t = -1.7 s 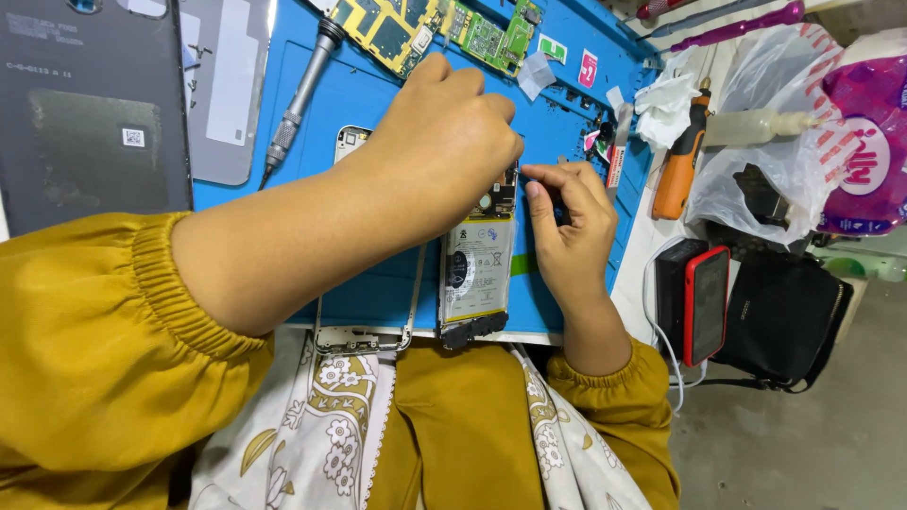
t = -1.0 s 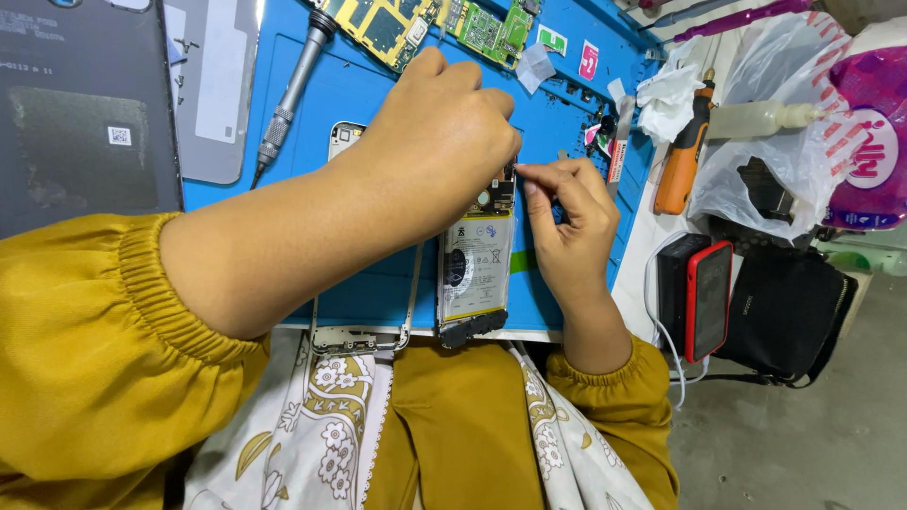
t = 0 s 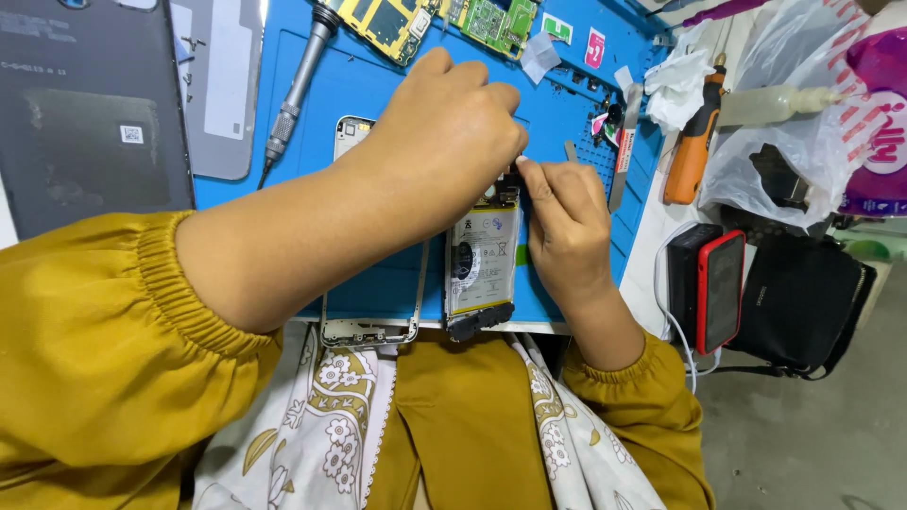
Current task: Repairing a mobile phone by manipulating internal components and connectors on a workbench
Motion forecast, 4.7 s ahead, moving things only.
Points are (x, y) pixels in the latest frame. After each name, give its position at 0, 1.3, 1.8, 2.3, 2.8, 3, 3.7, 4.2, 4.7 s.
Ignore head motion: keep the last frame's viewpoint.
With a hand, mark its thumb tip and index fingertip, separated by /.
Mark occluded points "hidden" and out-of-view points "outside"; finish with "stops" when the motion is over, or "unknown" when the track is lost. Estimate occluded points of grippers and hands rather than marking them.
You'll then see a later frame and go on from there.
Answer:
opened phone body with battery: (483, 244) (480, 235) (477, 233) (478, 232) (478, 238) (475, 231) (505, 238) (497, 232) (511, 236)
thin black antenna cable: hidden hidden hidden (548, 223) (566, 246) (585, 259) (550, 244) (555, 234) (556, 233)
black plastic speaker module: (479, 320) (479, 320) (479, 320) (479, 320) (479, 320) (479, 320) (479, 320) (497, 308) (504, 313)
left hand: (484, 146)/(492, 158) (486, 152)/(496, 158) (492, 154)/(507, 167) (515, 139)/(513, 158) (520, 148)/(512, 155) (506, 135)/(508, 148) (567, 136)/(559, 147) (474, 317)/(474, 337) (489, 327)/(488, 330)
right hand: (537, 180)/(525, 155) (529, 177)/(534, 176) (604, 213)/(608, 199) (611, 256)/(592, 256) (602, 305)/(587, 295) (615, 322)/(586, 315) (569, 304)/(548, 300) (575, 307)/(549, 298) (565, 307)/(544, 301)

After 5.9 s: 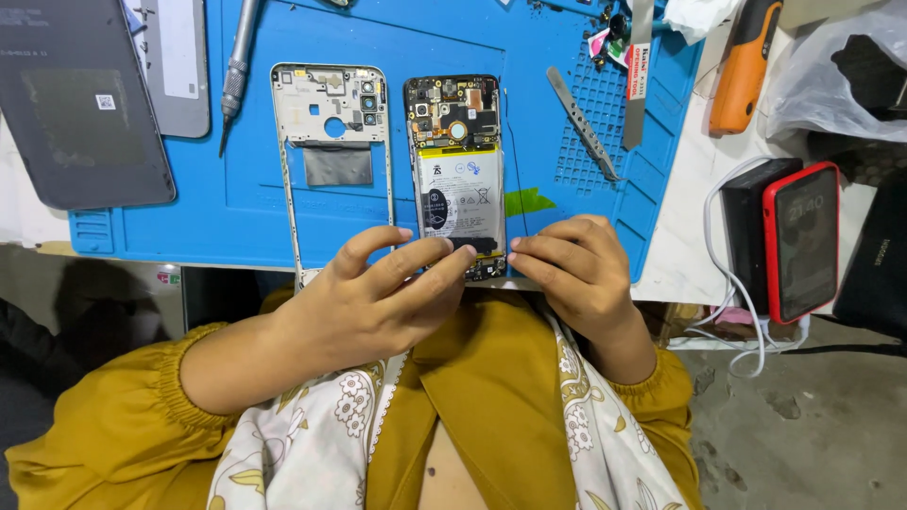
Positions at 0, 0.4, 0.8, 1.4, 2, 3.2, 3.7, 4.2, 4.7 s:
thin black antenna cable: (519, 176) (516, 174) (516, 174) (526, 170) (524, 168) (516, 176) (517, 177) (517, 176) (533, 193)
black plastic speaker module: (475, 246) (474, 246) (475, 247) (472, 246) (461, 248) (466, 247) (465, 246) (465, 247) (455, 247)
left hand: (447, 275)/(453, 286) (450, 290)/(456, 291) (448, 288)/(457, 287) (447, 271)/(443, 284) (411, 247)/(409, 279) (438, 283)/(445, 283) (458, 290)/(464, 275) (445, 289)/(456, 267) (439, 279)/(454, 267)
right hand: (529, 260)/(511, 265) (521, 268)/(507, 257) (512, 265)/(505, 260) (535, 256)/(519, 250) (533, 250)/(518, 249) (497, 271)/(493, 270) (496, 282)/(488, 272) (497, 271)/(488, 269) (479, 277)/(483, 275)

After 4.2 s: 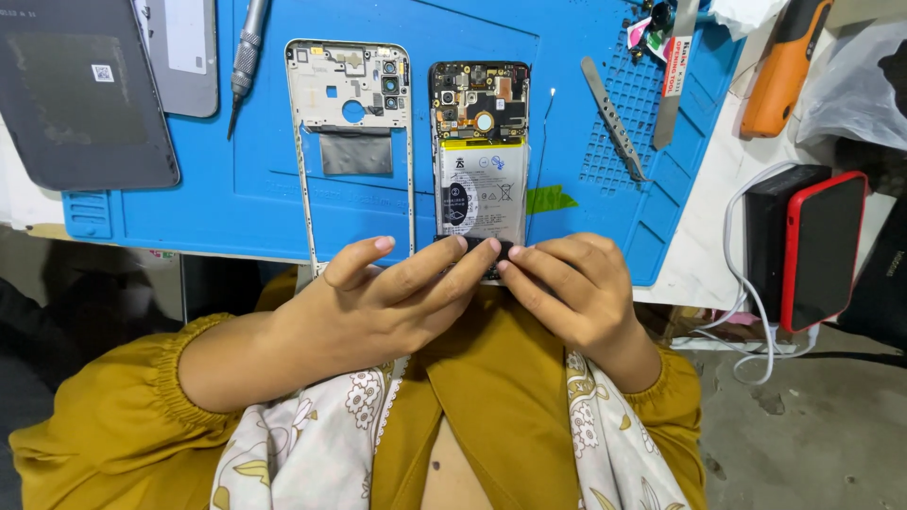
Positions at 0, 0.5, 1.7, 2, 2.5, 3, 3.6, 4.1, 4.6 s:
thin black antenna cable: (541, 171) (559, 191) stops
left hand: (463, 290)/(474, 266) (457, 279)/(471, 266) (455, 274)/(472, 265) (463, 276)/(479, 264) (457, 289)/(498, 256) (470, 287)/(494, 262) (468, 285)/(491, 262) (473, 287)/(488, 269) (458, 298)/(498, 266)
right hand: (515, 270)/(506, 268) (495, 276)/(499, 273) (510, 288)/(491, 277) (513, 286)/(490, 275) stops

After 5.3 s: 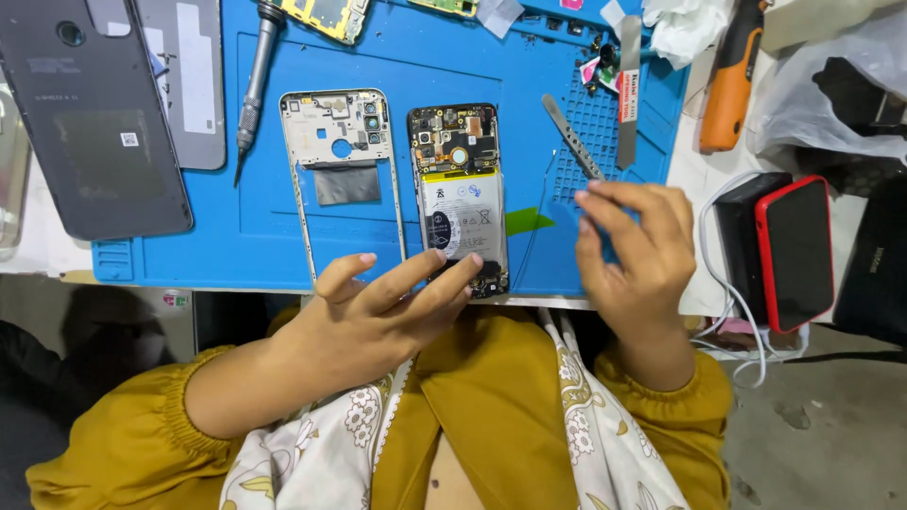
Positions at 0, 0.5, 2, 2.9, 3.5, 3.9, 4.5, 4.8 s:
opened phone body with battery: (461, 201) (451, 204) (447, 206) (439, 203) (440, 204) (441, 216) (463, 203) (459, 207)
thin black antenna cable: (537, 220) (537, 220) (518, 215) (502, 201) (497, 204) (505, 214) stops
black plastic speaker module: (479, 269) (469, 272) (479, 271) hidden hidden (457, 269) stops
left hand: (453, 301)/(463, 293) (427, 316)/(460, 316) (425, 313)/(459, 294) (420, 310)/(458, 284) (417, 309)/(458, 283) (401, 231)/(429, 224) (502, 112)/(492, 113) (508, 122)/(495, 131)
right hand: (584, 210)/(578, 194) (538, 166)/(548, 144) (509, 128)/(513, 129) (498, 120)/(504, 117) (492, 131)/(504, 119) (501, 143)/(520, 120) (500, 143)/(530, 115) (510, 174)/(528, 147)

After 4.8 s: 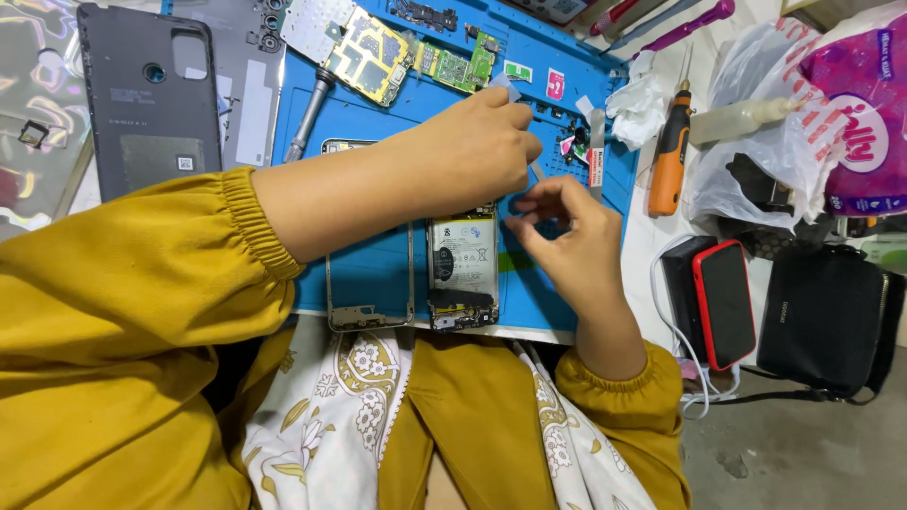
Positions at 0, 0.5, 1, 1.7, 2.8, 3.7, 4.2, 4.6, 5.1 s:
left hand: (509, 180)/(498, 186) (491, 170)/(492, 173) (469, 149)/(482, 160) (476, 153)/(472, 169) (495, 168)/(472, 185) (466, 118)/(460, 139) (481, 124)/(458, 150) (462, 152)/(451, 169) (456, 147)/(454, 170)
right hand: (511, 221)/(528, 200) (504, 205)/(508, 205) (505, 198)/(498, 193) (503, 197)/(497, 185) (504, 197)/(505, 197) (502, 195)/(498, 180) (500, 195)/(494, 179) (509, 196)/(495, 179) (508, 189)/(495, 174)

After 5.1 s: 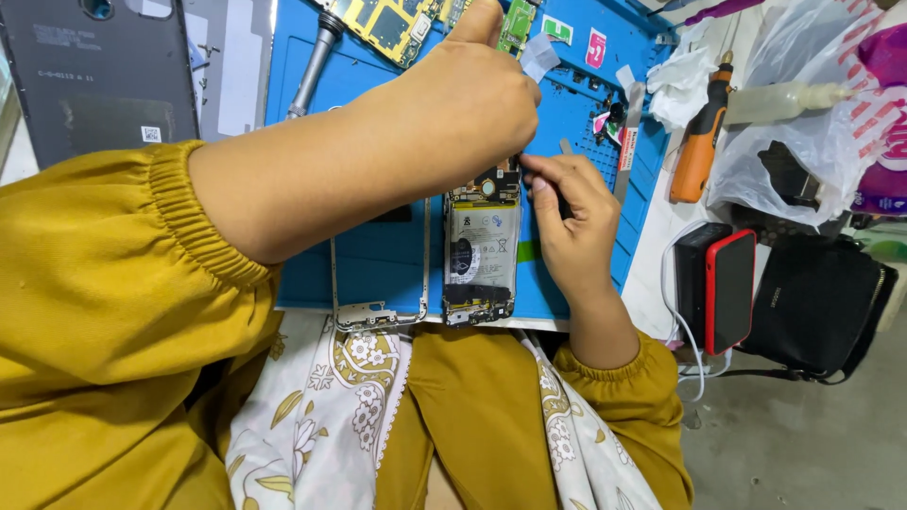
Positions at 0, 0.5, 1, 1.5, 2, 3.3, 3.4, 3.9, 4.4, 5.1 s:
left hand: (480, 121)/(477, 149) (482, 120)/(480, 143) (479, 124)/(478, 146) (515, 146)/(506, 159) (519, 145)/(511, 164) (528, 143)/(524, 147) (529, 144)/(526, 146) (494, 124)/(506, 143) (498, 124)/(510, 150) (502, 124)/(510, 148)
right hand: (541, 177)/(526, 158) (544, 174)/(528, 161) (532, 210)/(549, 183) (530, 214)/(541, 190) (537, 213)/(543, 211) (531, 184)/(537, 179) (532, 182)/(536, 180) (534, 177)/(536, 170) stops

